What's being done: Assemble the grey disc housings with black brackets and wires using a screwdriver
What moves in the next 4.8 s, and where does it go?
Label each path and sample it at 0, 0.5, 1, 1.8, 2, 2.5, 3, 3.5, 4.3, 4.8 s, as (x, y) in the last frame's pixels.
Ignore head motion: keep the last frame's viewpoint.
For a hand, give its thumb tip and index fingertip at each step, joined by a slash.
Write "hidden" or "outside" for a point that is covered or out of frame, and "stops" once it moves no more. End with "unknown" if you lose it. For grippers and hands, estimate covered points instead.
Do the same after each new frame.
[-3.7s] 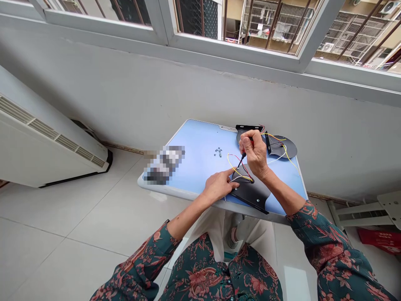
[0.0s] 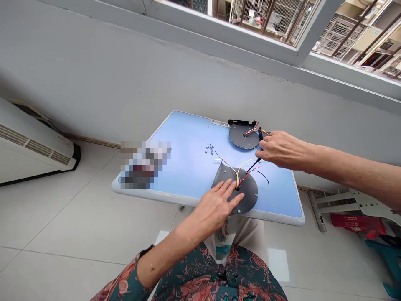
grey disc housing with bracket and wires: (237, 188) (238, 193) (238, 192) (238, 193) (238, 193) (237, 192) (244, 195) (240, 193) (188, 119) (192, 123)
red-handled screwdriver: (259, 159) (267, 166) (267, 165) (269, 165) (269, 165) (265, 159) (287, 162) (292, 173) (277, 174) (276, 173)
left hand: (227, 206)/(243, 194) (234, 181)/(243, 179) (245, 170)/(250, 170) (249, 172)/(246, 174) (250, 172)/(245, 174) (246, 170)/(249, 166) (250, 167)/(253, 166) (217, 175)/(216, 175) (181, 121)/(174, 120) (182, 126)/(175, 124)
right hand: (271, 151)/(271, 158) (279, 156)/(271, 163) (267, 159)/(262, 163) (254, 148)/(263, 156) (261, 153)/(261, 156) (262, 144)/(258, 145) (279, 144)/(276, 148) (297, 170)/(291, 173) (285, 171)/(278, 174) (283, 173)/(276, 176)

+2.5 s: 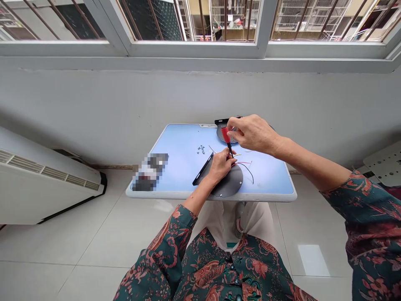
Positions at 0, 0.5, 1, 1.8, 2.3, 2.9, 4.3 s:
grey disc housing with bracket and wires: (222, 177) (224, 177) (226, 178) (177, 128) (181, 131) (178, 130) (178, 130)
grey disc housing with bracket and wires: (227, 130) (227, 130) (227, 130) (227, 130) (227, 130) (227, 130) (217, 139)
red-handled screwdriver: (228, 141) (243, 140) (269, 152) (261, 157) (259, 158) (258, 160) (252, 171)
left hand: (234, 160)/(235, 155) (235, 156)/(237, 154) (208, 169)/(208, 170) (173, 131)/(168, 131) (176, 135)/(170, 135) (216, 121)/(216, 115) (211, 134)/(208, 136)
right hand: (232, 132)/(232, 134) (245, 128)/(245, 133) (278, 149)/(276, 154) (269, 153)/(267, 158) (268, 155)/(265, 160) (263, 161)/(263, 162) (236, 144)/(235, 139)

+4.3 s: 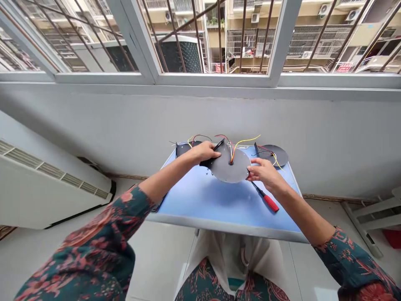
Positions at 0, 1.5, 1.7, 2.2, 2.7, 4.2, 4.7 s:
grey disc housing with bracket and wires: (227, 163) (235, 194) stops
left hand: (221, 157)/(218, 158) (214, 203)/(213, 199) (197, 181)/(198, 182) (213, 194)/(208, 185) (214, 192)/(208, 182) (210, 196)/(204, 186) (214, 188)/(206, 182)
right hand: (247, 170)/(245, 164) (243, 172)/(239, 172) (243, 175)/(239, 174) (243, 176)/(241, 174) (214, 169)/(212, 171) (238, 184)/(238, 186) (245, 211)/(242, 215)

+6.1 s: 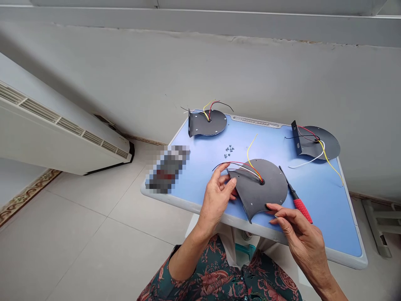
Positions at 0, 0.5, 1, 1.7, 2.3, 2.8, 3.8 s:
grey disc housing with bracket and wires: (259, 187) (268, 193) (268, 193) (268, 190) (267, 190) (267, 191) (264, 187)
left hand: (238, 178)/(230, 164) (247, 194)/(239, 178) (240, 197)/(244, 190) (241, 196)/(244, 201) (238, 196)/(243, 201) stops
right hand: (279, 216)/(276, 219) (293, 219)/(290, 220) (295, 221)/(290, 221) (294, 214)/(291, 213) (290, 215)/(286, 213) (289, 216)/(286, 215) (260, 193)/(255, 198)

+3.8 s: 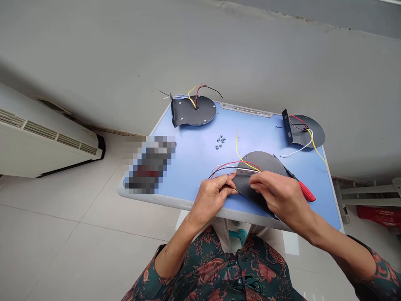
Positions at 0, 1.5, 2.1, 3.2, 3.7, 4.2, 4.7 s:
grey disc housing with bracket and wires: (260, 177) (258, 176) (260, 177) (262, 179) (262, 178) (263, 179) (261, 190)
small screw: (251, 184) (238, 183) (239, 181) (241, 184) (240, 182) (236, 182) (241, 183)
right hand: (257, 184)/(252, 189) (245, 179)/(240, 186) (248, 182)/(239, 186) (248, 180)/(249, 184) (250, 181)/(246, 187) (244, 183)/(235, 182) (239, 159)/(240, 165)

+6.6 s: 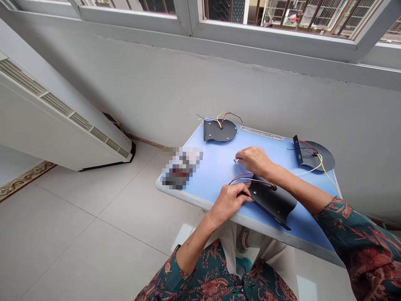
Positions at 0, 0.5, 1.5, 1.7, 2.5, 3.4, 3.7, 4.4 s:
small screw: hidden (244, 155) (287, 173) (282, 175) (282, 177) (281, 177) (281, 178) (287, 178)
left hand: (249, 199)/(251, 200) (250, 198)/(251, 199) (274, 216)/(277, 214) (273, 215)/(277, 215) (272, 214)/(276, 213) (273, 214)/(279, 211) stops
right hand: (241, 159)/(238, 160) (248, 155)/(246, 158) (287, 175)/(284, 176) (284, 176)/(280, 177) (284, 178)/(280, 179) (284, 178)/(280, 179) (284, 179)/(280, 180) (295, 183)/(292, 185)

